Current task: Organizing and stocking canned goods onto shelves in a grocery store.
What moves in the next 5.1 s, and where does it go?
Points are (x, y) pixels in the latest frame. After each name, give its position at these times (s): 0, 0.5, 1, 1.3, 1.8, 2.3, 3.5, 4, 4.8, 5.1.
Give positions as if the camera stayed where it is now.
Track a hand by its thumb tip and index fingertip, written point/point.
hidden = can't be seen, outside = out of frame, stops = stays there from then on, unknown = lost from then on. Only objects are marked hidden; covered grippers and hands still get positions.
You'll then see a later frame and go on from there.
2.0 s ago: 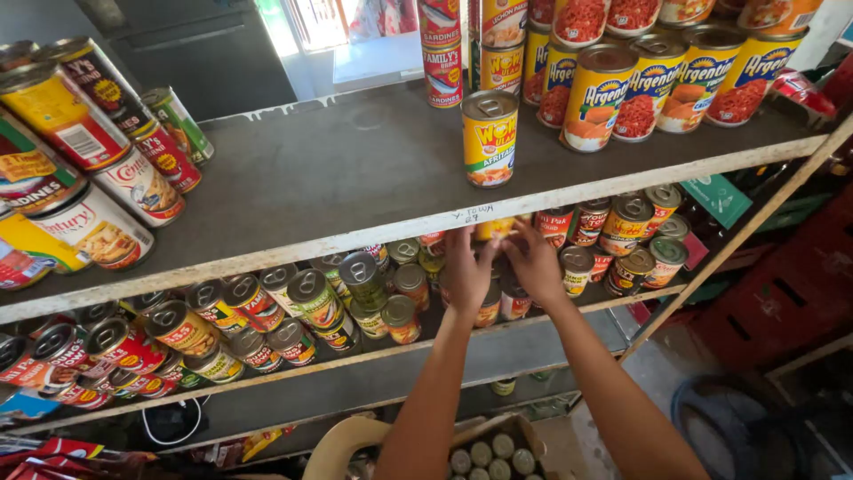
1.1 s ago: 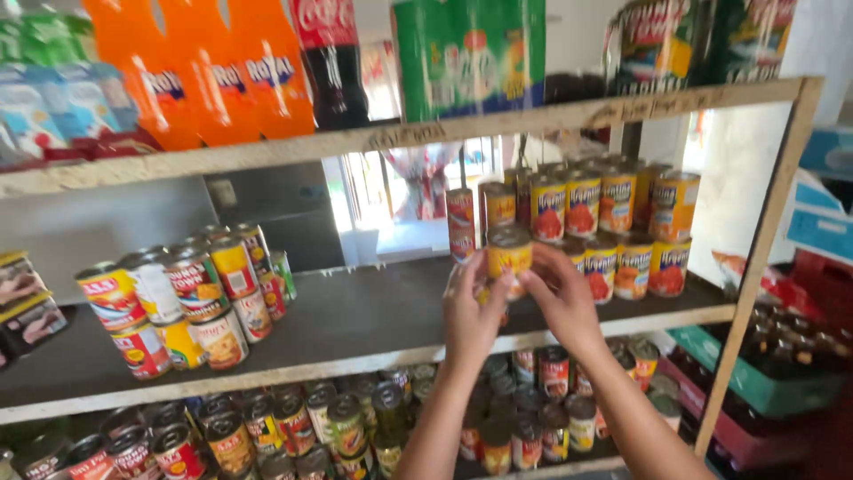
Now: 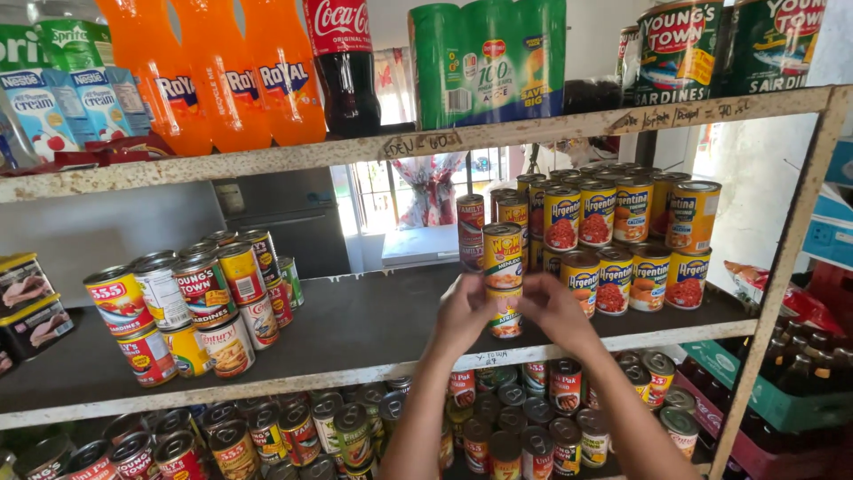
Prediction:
yellow Wow Ulam can: (505, 319) (496, 293) (495, 271) (493, 266) (485, 264) stops
yellow Wow Ulam can: (503, 260) (492, 244) (491, 232) (489, 228) (483, 223) stops
yellow Wow Ulam can: (636, 383) hidden hidden hidden hidden (649, 379) (520, 274) (522, 262) (522, 273) (522, 273)
left hand: (504, 298)/(487, 282) (502, 302)/(475, 278) (494, 288)/(470, 269) (491, 270)/(474, 262) (608, 340)/(603, 313) (643, 405)/(628, 373) (517, 292)/(498, 276) (518, 296)/(516, 282) (607, 368)/(620, 349) (636, 400)/(630, 368)
right hand: (514, 302)/(518, 287) (508, 298)/(513, 286) (502, 292)/(497, 279) (501, 306)/(489, 276) (628, 336)/(616, 316) (656, 408)/(661, 386) (527, 291)/(541, 278) (530, 292)/(535, 287) (630, 375)/(620, 362) (655, 395)/(654, 378)

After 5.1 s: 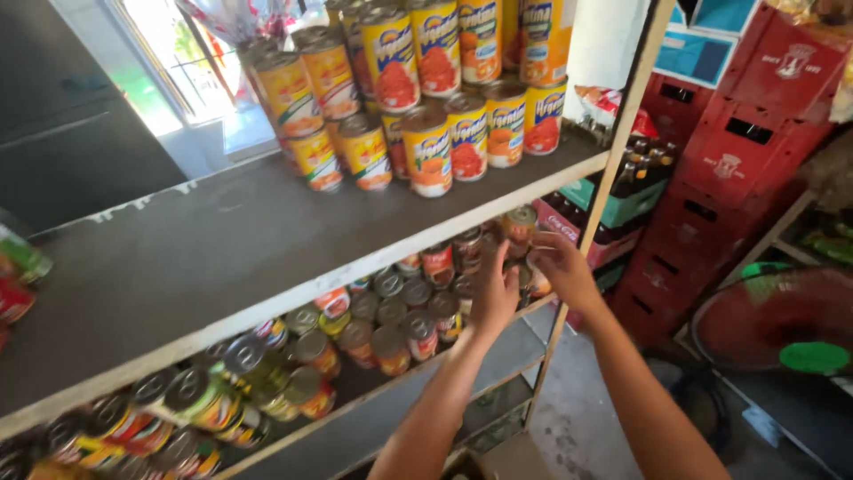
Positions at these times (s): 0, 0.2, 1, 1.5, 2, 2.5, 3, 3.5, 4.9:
red and yellow 555 sardines can: (518, 227) (525, 232) (528, 252) (370, 83) (353, 93) (348, 124) stops
red and yellow 555 sardines can: (389, 349) (389, 349) (389, 349) (389, 349) (389, 349) (389, 349) (388, 348) (387, 348) (363, 324)
left hand: (517, 269)/(509, 240) (523, 260)/(501, 224) (531, 275)/(507, 237) (376, 103)/(349, 70) (367, 106)/(341, 84) (361, 120)/(338, 103) (405, 241)/(405, 210) (386, 364)/(382, 350) (367, 349)/(327, 313)
right hand: (533, 258)/(530, 242) (534, 252)/(536, 230) (541, 274)/(544, 249) (390, 103)/(393, 79) (379, 99)/(383, 87) (375, 127)/(364, 106) (413, 238)/(412, 229) (405, 374)/(392, 348) (385, 340)/(386, 298)

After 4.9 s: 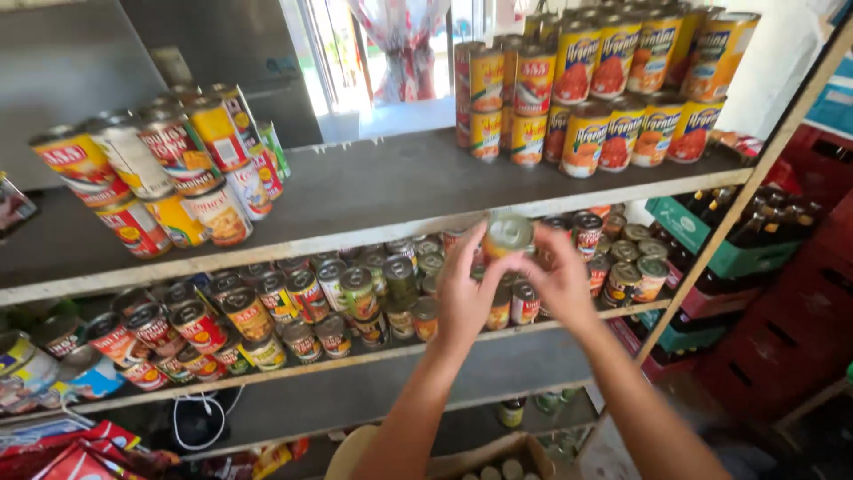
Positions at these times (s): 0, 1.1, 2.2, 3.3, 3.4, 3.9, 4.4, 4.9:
red and yellow 555 sardines can: (505, 240) (504, 162) (500, 167) (500, 167) (500, 167) (500, 167) (494, 160) (494, 150)
green 555 sardines can: hidden hidden hidden (543, 203) (528, 164) (495, 117) (491, 105) (492, 100)
left hand: (507, 258)/(481, 224) (507, 153)/(486, 139) (528, 227)/(518, 219) (550, 227)/(528, 192) (532, 182)/(509, 149) (492, 147)/(480, 120) (489, 180)/(472, 173) (474, 162)/(469, 163)
right hand: (513, 263)/(521, 230) (515, 177)/(521, 164) (527, 253)/(534, 232) (540, 244)/(563, 209) (529, 191)/(551, 150) (500, 152)/(514, 105) (499, 167)/(509, 166) (494, 172)/(494, 166)

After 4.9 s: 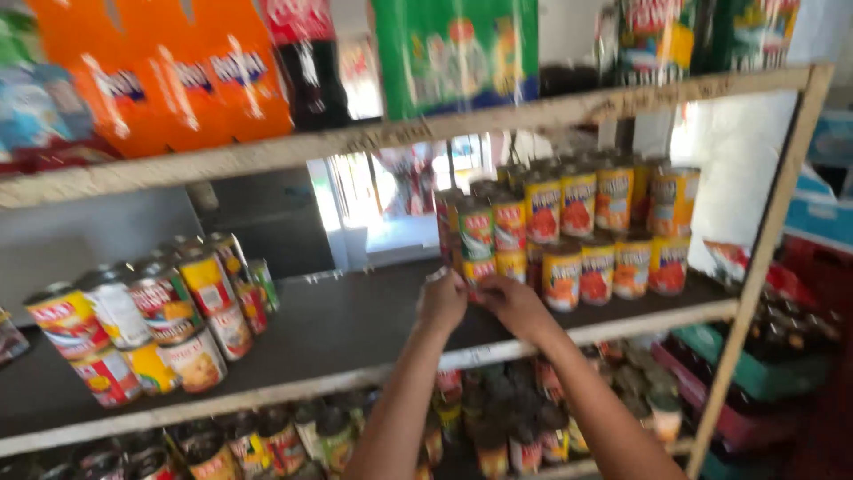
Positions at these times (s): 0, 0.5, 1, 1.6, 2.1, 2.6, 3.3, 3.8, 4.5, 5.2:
red Young's Town sardines can: hidden hidden (582, 362) (618, 366) (531, 263) (520, 276) stops
left hand: (463, 285)/(458, 285) (558, 332)/(560, 320) (582, 397)/(567, 369) (605, 392)/(591, 364) (514, 278)/(504, 253) (513, 295)/(498, 264) (505, 288)/(492, 261) (556, 390)/(555, 378) (616, 431)/(609, 400) (632, 441)/(605, 389)
right hand: (480, 298)/(481, 292) (578, 332)/(566, 315) (584, 380)/(587, 343) (614, 392)/(628, 361) (535, 286)/(555, 264) (522, 290)/(539, 283) (537, 292)/(544, 290) (574, 383)/(571, 379) (624, 425)/(614, 378) (621, 435)/(623, 383)

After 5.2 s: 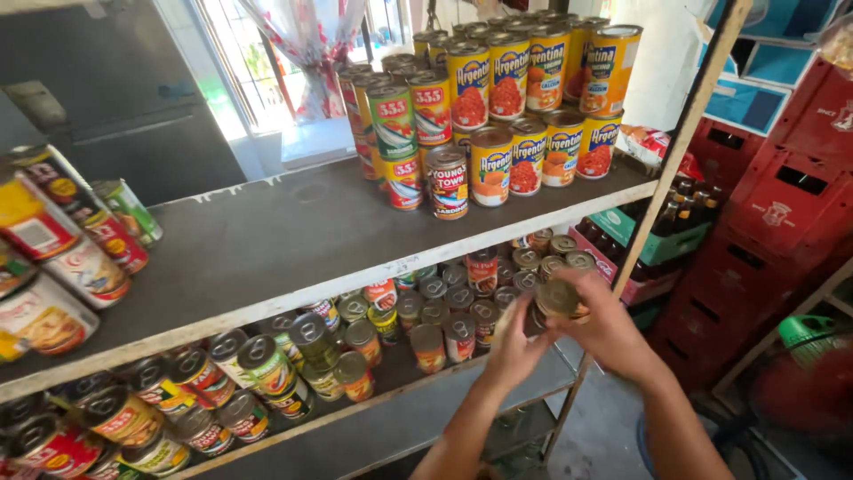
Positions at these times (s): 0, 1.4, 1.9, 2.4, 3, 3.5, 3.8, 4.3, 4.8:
red Young's Town sardines can: (448, 183) (457, 195) (457, 195) (465, 186) stops
black Family's Brand sardines can: (553, 304) (456, 130) (454, 128) (463, 126) stops
left hand: (557, 330)/(533, 285) (457, 189)/(431, 152) (457, 187)/(437, 158) (460, 171)/(447, 139) (556, 298)/(554, 277) (546, 269)/(537, 243) (529, 274)/(511, 244) (479, 283)/(472, 271) (530, 315)/(505, 280)
right hand: (548, 327)/(551, 277) (474, 175)/(483, 163) (475, 172)/(482, 153) (501, 190)/(498, 172) (577, 296)/(572, 282) (556, 260)/(556, 243) (520, 250)/(516, 236) (483, 275)/(482, 264) (526, 313)/(529, 284)

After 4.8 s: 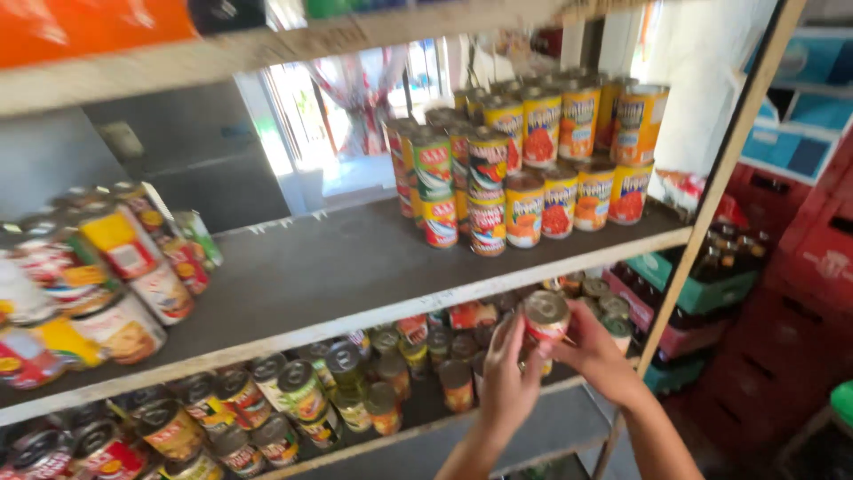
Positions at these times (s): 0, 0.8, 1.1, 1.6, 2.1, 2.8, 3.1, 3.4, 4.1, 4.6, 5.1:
red Family's Brand sardines can: (544, 324) (447, 240) (449, 236) (445, 234) (449, 246) (449, 246) (449, 246) (449, 246) (449, 246) (459, 269) (460, 261)
green Young's Town sardines can: hidden hidden (521, 359) (521, 359) (521, 362) (521, 366) (534, 378) (552, 310) (443, 206) (454, 208) (455, 200)
left hand: (543, 344)/(520, 309) (450, 255)/(441, 235) (447, 250)/(428, 239) (443, 249)/(425, 238) (460, 334)/(462, 320) (527, 387)/(514, 330) (536, 398)/(525, 357) (534, 341)/(527, 287) (442, 234)/(416, 202) (466, 257)/(439, 241) (472, 261)/(437, 225)
right hand: (541, 343)/(545, 315) (458, 249)/(471, 229) (464, 244)/(473, 228) (460, 243)/(466, 219) (515, 319)/(517, 316) (522, 393)/(534, 368) (529, 401)/(538, 374) (542, 335)/(546, 307) (460, 243)/(471, 214) (495, 230)/(506, 203) (504, 235)/(512, 203)

